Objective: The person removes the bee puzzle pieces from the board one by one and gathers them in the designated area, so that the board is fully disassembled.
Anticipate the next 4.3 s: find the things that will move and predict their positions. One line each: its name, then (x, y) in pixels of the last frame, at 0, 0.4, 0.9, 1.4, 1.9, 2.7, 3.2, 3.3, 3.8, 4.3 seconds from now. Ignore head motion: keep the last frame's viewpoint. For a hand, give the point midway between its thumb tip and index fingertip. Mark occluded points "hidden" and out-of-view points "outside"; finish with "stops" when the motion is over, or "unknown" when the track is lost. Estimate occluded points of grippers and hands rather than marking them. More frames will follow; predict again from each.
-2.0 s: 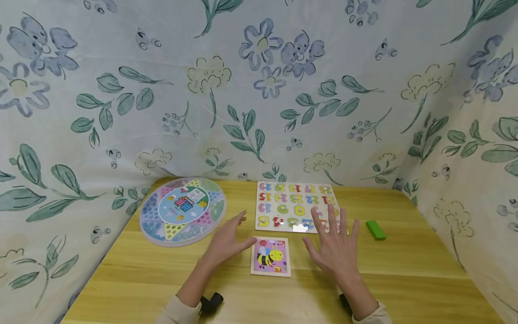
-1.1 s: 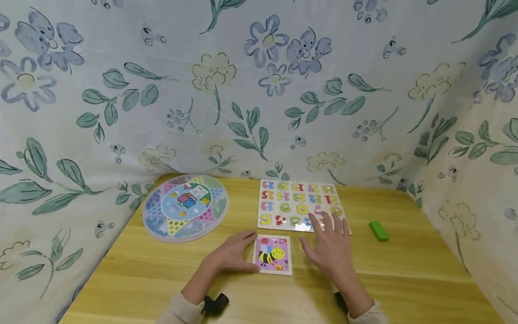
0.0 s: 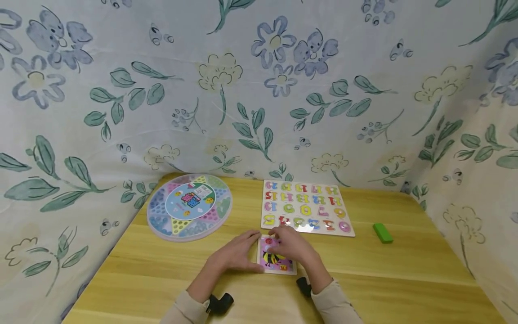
pink corner puzzle piece with red spot: (268, 241) (268, 240) (269, 240) (269, 240) (269, 239) (270, 240) (270, 241) (270, 241) (284, 240) (298, 241)
right hand: (271, 245) (269, 247) (270, 247) (269, 248) (271, 246) (273, 245) (273, 246) (273, 247) (286, 246) (301, 245)

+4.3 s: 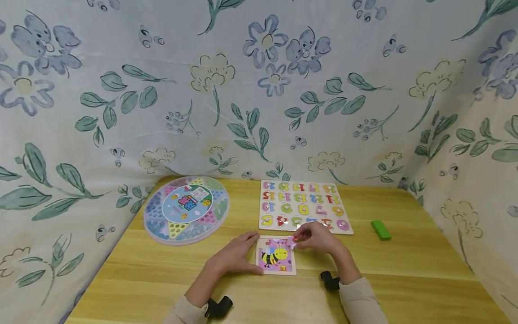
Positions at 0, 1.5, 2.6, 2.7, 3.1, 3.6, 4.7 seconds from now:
right hand: (299, 245) (310, 245) (299, 245) (296, 246) (282, 248) stops

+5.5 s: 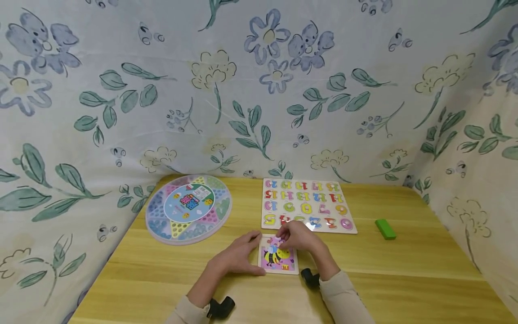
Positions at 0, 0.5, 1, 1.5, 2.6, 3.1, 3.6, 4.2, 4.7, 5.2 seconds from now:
pink edge puzzle piece with bee antenna: (278, 241) (278, 240) (287, 241) (300, 241) (319, 242) (318, 242) (319, 242) hidden hidden hidden
right hand: (282, 245) (283, 244) (294, 245) (307, 245) (328, 247) (327, 247) (327, 246) (317, 245) (301, 246) (293, 245)

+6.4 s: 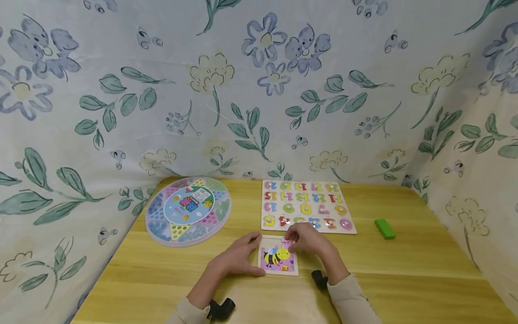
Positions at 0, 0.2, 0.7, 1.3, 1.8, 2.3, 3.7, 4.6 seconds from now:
pink corner puzzle piece with yellow tab: (287, 243) (286, 243) (287, 243) (287, 242) (289, 244) (299, 244) (328, 245) (331, 244)
right hand: (292, 247) (292, 248) (293, 247) (294, 245) (296, 246) (306, 247) (334, 249) (339, 248)

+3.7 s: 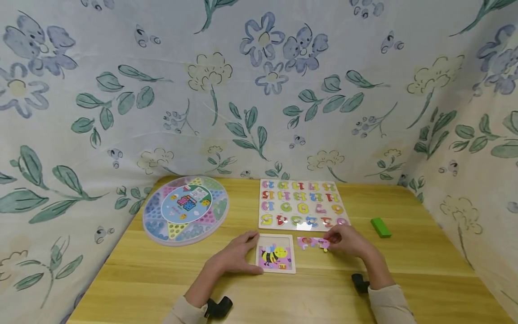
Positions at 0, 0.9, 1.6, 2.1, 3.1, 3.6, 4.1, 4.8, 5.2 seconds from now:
right hand: (331, 247) (335, 246) (335, 246) (333, 247) (307, 252) (288, 255) (273, 256) (267, 256) (268, 257)

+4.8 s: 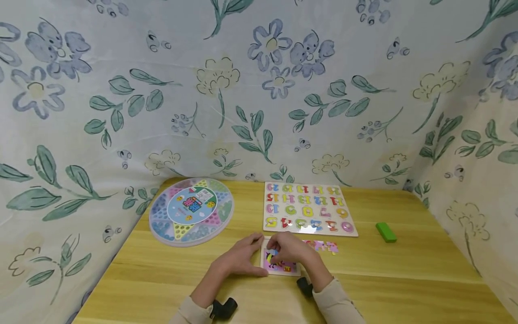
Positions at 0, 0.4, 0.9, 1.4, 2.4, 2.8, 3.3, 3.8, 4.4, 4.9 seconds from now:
puzzle piece with bee tail and wing: (271, 255) (272, 253) (271, 253) (271, 253) (280, 253) (289, 256) (303, 256) (308, 257) stops
right hand: (272, 258) (273, 259) (274, 256) (274, 256) (283, 258) (292, 260) (309, 259) (314, 260) stops

